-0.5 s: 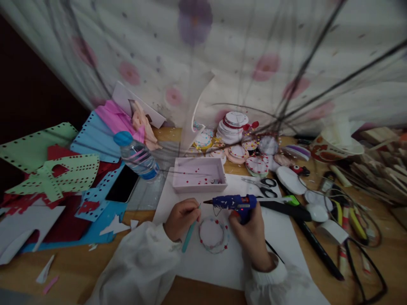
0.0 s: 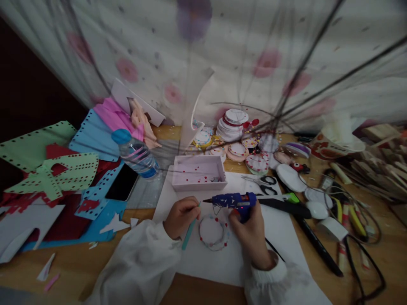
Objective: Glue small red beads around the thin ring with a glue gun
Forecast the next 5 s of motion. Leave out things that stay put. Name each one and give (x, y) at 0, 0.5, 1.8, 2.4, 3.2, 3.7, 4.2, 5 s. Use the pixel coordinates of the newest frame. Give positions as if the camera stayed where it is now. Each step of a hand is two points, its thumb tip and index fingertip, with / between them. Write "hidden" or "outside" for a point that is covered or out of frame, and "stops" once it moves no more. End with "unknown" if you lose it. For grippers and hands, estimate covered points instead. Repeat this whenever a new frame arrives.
blue glue gun: (235, 202) (234, 204) (234, 203) (245, 197) (235, 195) stops
teal tweezers: (189, 230) (189, 232) (189, 232) (190, 231) (215, 244) (249, 244) (242, 212) (236, 221)
left hand: (201, 208)/(197, 222) (201, 208)/(197, 222) (201, 208)/(197, 222) (201, 208)/(197, 222) (213, 212)/(217, 226) (222, 216)/(222, 235) (205, 224)/(199, 234) (205, 227)/(200, 233)
right hand: (234, 211)/(240, 201) (234, 212)/(239, 201) (235, 212)/(239, 200) (237, 206)/(248, 196) (221, 247)/(222, 246) (240, 234)/(239, 240) (240, 208)/(240, 209) (229, 217)/(228, 217)

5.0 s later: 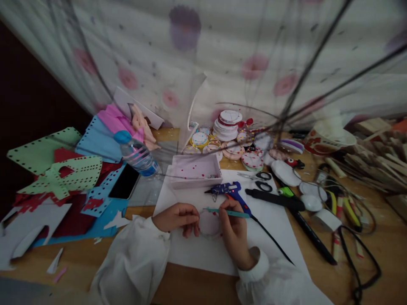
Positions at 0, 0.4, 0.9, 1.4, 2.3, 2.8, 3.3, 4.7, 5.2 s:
thin beaded ring: (209, 224) (209, 225) (208, 226) (209, 226) (209, 224) (206, 220) (203, 220) (205, 234) (206, 236)
left hand: (201, 219)/(197, 226) (201, 219)/(196, 225) (199, 218)/(196, 224) (199, 219)/(196, 225) (198, 217)/(196, 224) (196, 202)/(192, 213) (198, 202)/(195, 212) (199, 218)/(196, 229) (200, 220)/(196, 231)

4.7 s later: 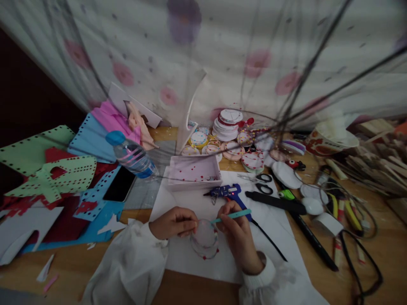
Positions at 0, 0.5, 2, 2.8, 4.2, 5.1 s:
teal tweezers: (232, 215) (229, 217) (227, 216) (229, 220) (228, 219) (223, 221)
left hand: (198, 223)/(194, 233) (198, 225)/(194, 235) (199, 225)/(192, 235) (199, 223)/(189, 232) (195, 209)/(195, 210) (195, 213)/(200, 211)
right hand: (222, 213)/(227, 215) (218, 217)/(223, 216) (218, 213)/(222, 215) (218, 218)/(222, 218) (223, 221)/(227, 219) (220, 223)/(218, 220)

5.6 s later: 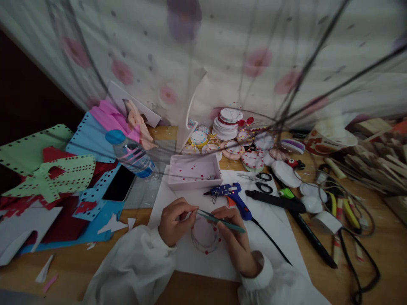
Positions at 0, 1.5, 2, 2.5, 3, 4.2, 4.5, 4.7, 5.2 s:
teal tweezers: (223, 222) (243, 217) (244, 214) (240, 214) (253, 201) (228, 176) (227, 175) (223, 177) (220, 181)
right hand: (221, 222)/(218, 220) (247, 212)/(242, 218) (249, 208)/(244, 215) (243, 207)/(241, 216) (242, 195)/(237, 204) (218, 175)/(222, 175) (219, 177)/(220, 178) (217, 180)/(215, 178) (220, 181)/(216, 183)

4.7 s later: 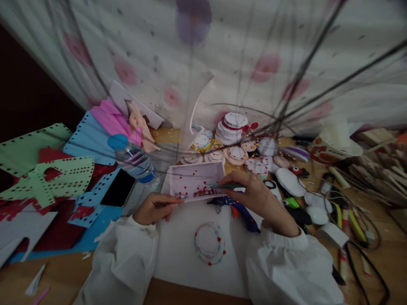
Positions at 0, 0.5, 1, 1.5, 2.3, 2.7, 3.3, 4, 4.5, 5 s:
teal tweezers: (230, 186) (225, 189) (216, 188) (211, 189) (203, 191) (201, 194) (208, 182) (232, 220) (221, 221) (218, 224)
left hand: (176, 207)/(182, 201) (175, 206)/(182, 201) (176, 206)/(183, 201) (176, 206)/(184, 201) (177, 209)/(184, 204) (176, 210)/(184, 206) (177, 202)/(183, 199) (196, 209)/(198, 216) (204, 218)/(203, 221) (200, 216)/(202, 225)
right hand: (224, 189)/(221, 187) (225, 189)/(222, 192) (218, 185)/(214, 188) (213, 185)/(210, 189) (203, 188)/(201, 190) (202, 189)/(200, 192) (212, 182)/(209, 185) (232, 220)/(231, 223) (228, 223)/(224, 224) (226, 225)/(222, 226)

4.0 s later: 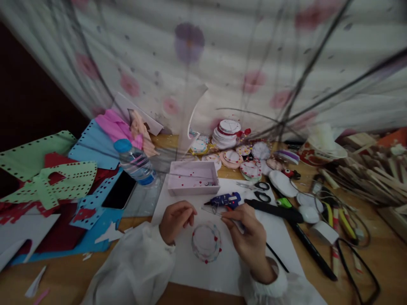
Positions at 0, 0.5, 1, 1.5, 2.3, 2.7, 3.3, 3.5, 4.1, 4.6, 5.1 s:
teal tweezers: (225, 217) (216, 218) (213, 221) (213, 220) (218, 221) stops
left hand: (192, 208)/(195, 215) (200, 216)/(199, 220) (197, 215)/(198, 224) (195, 216)/(199, 223) (195, 217)/(197, 226) (195, 220)/(199, 229) stops
right hand: (225, 217)/(224, 219) (222, 220)/(218, 221) (220, 222)/(216, 223) (220, 223)/(217, 224) (222, 223)/(220, 223) stops

